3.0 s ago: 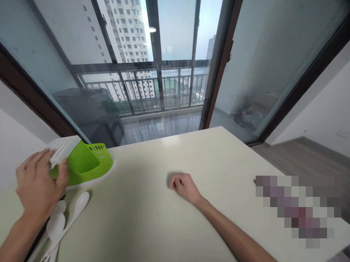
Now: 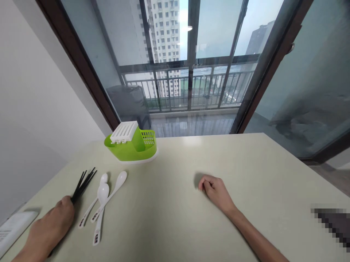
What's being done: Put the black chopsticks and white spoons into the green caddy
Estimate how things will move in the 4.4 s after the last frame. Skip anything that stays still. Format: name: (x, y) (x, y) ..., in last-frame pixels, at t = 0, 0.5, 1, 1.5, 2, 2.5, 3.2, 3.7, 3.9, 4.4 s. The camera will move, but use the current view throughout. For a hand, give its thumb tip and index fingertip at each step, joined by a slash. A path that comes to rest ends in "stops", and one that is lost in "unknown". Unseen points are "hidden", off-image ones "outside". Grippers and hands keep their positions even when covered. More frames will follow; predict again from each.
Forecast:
pair of black chopsticks: hidden (85, 190) (163, 191) (163, 198) (158, 214) stops
pair of black chopsticks: hidden (82, 190) (162, 191) (161, 197) (155, 213) stops
pair of black chopsticks: hidden (77, 187) (161, 190) (160, 197) (151, 211) stops
white spoon: (112, 194) (112, 194) (112, 194) (112, 194) (112, 193) (127, 187) (201, 185) (200, 189) (200, 190) (199, 202)
white spoon: (101, 211) (101, 211) (101, 211) (101, 211) (102, 205) (124, 186) (196, 187) (197, 187) (198, 188) (196, 207)
white spoon: (94, 201) (94, 201) (94, 201) (94, 201) (102, 187) (121, 185) (194, 184) (195, 184) (196, 184) (191, 196)
right hand: (205, 184)/(201, 191) (204, 184)/(199, 191) (204, 184)/(199, 190) (204, 184)/(199, 191) (205, 184)/(200, 192) (205, 184)/(200, 192) (212, 166)/(205, 158) (204, 175)/(198, 171) (205, 179)/(197, 174) (203, 177)/(196, 174)

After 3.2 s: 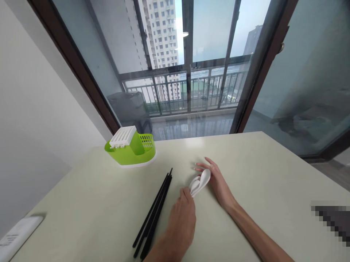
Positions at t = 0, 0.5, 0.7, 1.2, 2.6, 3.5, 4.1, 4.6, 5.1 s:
pair of black chopsticks: (156, 215) (156, 215) (156, 215) (156, 215) (156, 215) (156, 215) (166, 211) (166, 216) (168, 218)
white spoon: (199, 186) (198, 190) (198, 191) (195, 206) stops
white spoon: (194, 188) (195, 188) (196, 189) (192, 213) stops
white spoon: (192, 186) (193, 186) (194, 186) (185, 197) stops
left hand: (186, 206)/(191, 197) (186, 209)/(193, 192) (188, 206)/(193, 192) (170, 170)/(161, 159) (161, 139)/(166, 137) (137, 172)/(141, 178) (142, 174)/(147, 180) (144, 174)/(149, 181) (146, 175)/(150, 181)
right hand: (210, 167)/(204, 159) (204, 176)/(197, 173) (204, 180)/(196, 176) (203, 179)/(196, 175) (212, 169)/(211, 164) (207, 189)/(203, 183) (180, 201)/(180, 209) (178, 200)/(179, 198) (180, 199)/(181, 196)

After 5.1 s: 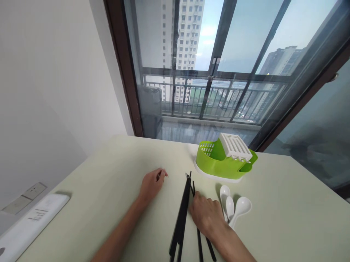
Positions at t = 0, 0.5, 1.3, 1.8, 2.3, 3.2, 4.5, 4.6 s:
pair of black chopsticks: (199, 222) (202, 200) (209, 180) (203, 181) (206, 186) (217, 140) stops
pair of black chopsticks: (183, 217) (183, 217) (183, 217) (183, 217) (183, 217) (183, 217) (196, 216) (198, 214)
left hand: (165, 171)/(167, 178) (167, 171)/(168, 178) (191, 195)/(193, 183) (199, 202)/(197, 201) (199, 203)/(197, 199) (182, 178)/(184, 186) (177, 179)/(180, 186) (178, 179)/(180, 186)
right hand: (199, 204)/(197, 201) (201, 186)/(202, 189) (206, 183)/(204, 186) (201, 188)/(199, 195) (213, 174)/(220, 185) (220, 128)/(224, 130) (194, 199)/(190, 200) (197, 199)/(192, 199)

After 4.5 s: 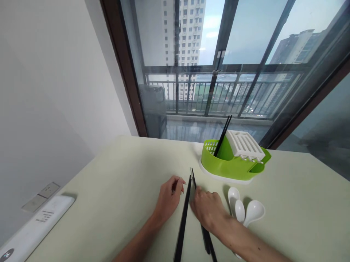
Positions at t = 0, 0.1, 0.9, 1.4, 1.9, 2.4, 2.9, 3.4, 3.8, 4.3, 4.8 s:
pair of black chopsticks: (202, 217) (204, 215) (215, 185) (200, 180) (210, 164) (222, 133) (222, 136) stops
pair of black chopsticks: (184, 218) (184, 218) (184, 218) (184, 218) (184, 218) (184, 218) (184, 218) (184, 218) (191, 217) (193, 178) (202, 177)
left hand: (182, 179)/(185, 186) (182, 179)/(185, 186) (201, 201)/(203, 198) (200, 198)/(201, 203) (191, 189)/(190, 177) (182, 177)/(184, 178) (181, 178)/(183, 182) (172, 174)/(174, 178) (175, 174)/(177, 179) (183, 179)/(188, 184) (196, 193)/(201, 194)
right hand: (199, 200)/(196, 200) (203, 199)/(197, 199) (207, 190)/(205, 192) (196, 190)/(196, 196) (220, 144)/(229, 158) (225, 117)/(229, 124) (231, 126)/(235, 120) (187, 202)/(193, 205) (187, 200)/(184, 198) (192, 175)/(199, 187) (198, 183)/(199, 191)

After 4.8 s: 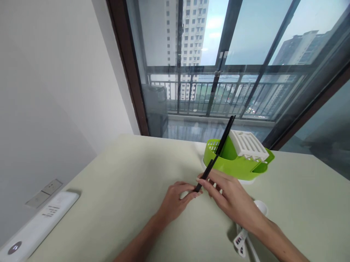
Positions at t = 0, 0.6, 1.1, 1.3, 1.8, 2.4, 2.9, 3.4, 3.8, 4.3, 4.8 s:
pair of black chopsticks: (205, 175) (204, 178) (249, 112) (231, 124) (224, 135) stops
white spoon: (249, 226) (249, 226) (249, 226) (249, 226) (249, 226) (249, 226) (249, 224) (239, 180) (231, 141) (227, 153) (227, 155)
left hand: (199, 192)/(203, 193) (200, 193)/(204, 194) (186, 178)/(183, 170) (187, 177)/(186, 175) (188, 178)/(189, 181) (186, 177)/(186, 180) (185, 176)/(185, 181) (186, 177)/(187, 182) (187, 177)/(188, 183) stops
right hand: (201, 181)/(202, 190) (207, 172)/(210, 178) (267, 91)/(272, 105) (236, 106)/(241, 113) (230, 119)/(234, 112) (255, 196)/(247, 193) (252, 198)/(251, 203) unknown

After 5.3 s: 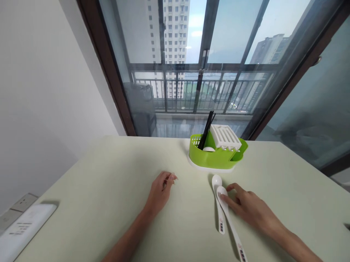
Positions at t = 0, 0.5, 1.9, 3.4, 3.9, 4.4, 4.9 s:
white spoon: (230, 219) (236, 194) (200, 146) (198, 144) stops
white spoon: (218, 203) (218, 203) (218, 203) (164, 142) (198, 131) (190, 138) (190, 139)
left hand: (173, 175)/(176, 182) (173, 175)/(176, 184) (177, 178)/(181, 186) (150, 137)/(150, 133) (187, 126)/(190, 126) (181, 137)/(182, 136) (179, 142)/(179, 136)
right hand: (224, 194)/(226, 195) (235, 171)/(239, 179) (207, 149)/(203, 146) (190, 193)/(188, 204) (182, 192)/(181, 206) (179, 191)/(178, 206) (179, 192)/(179, 207)

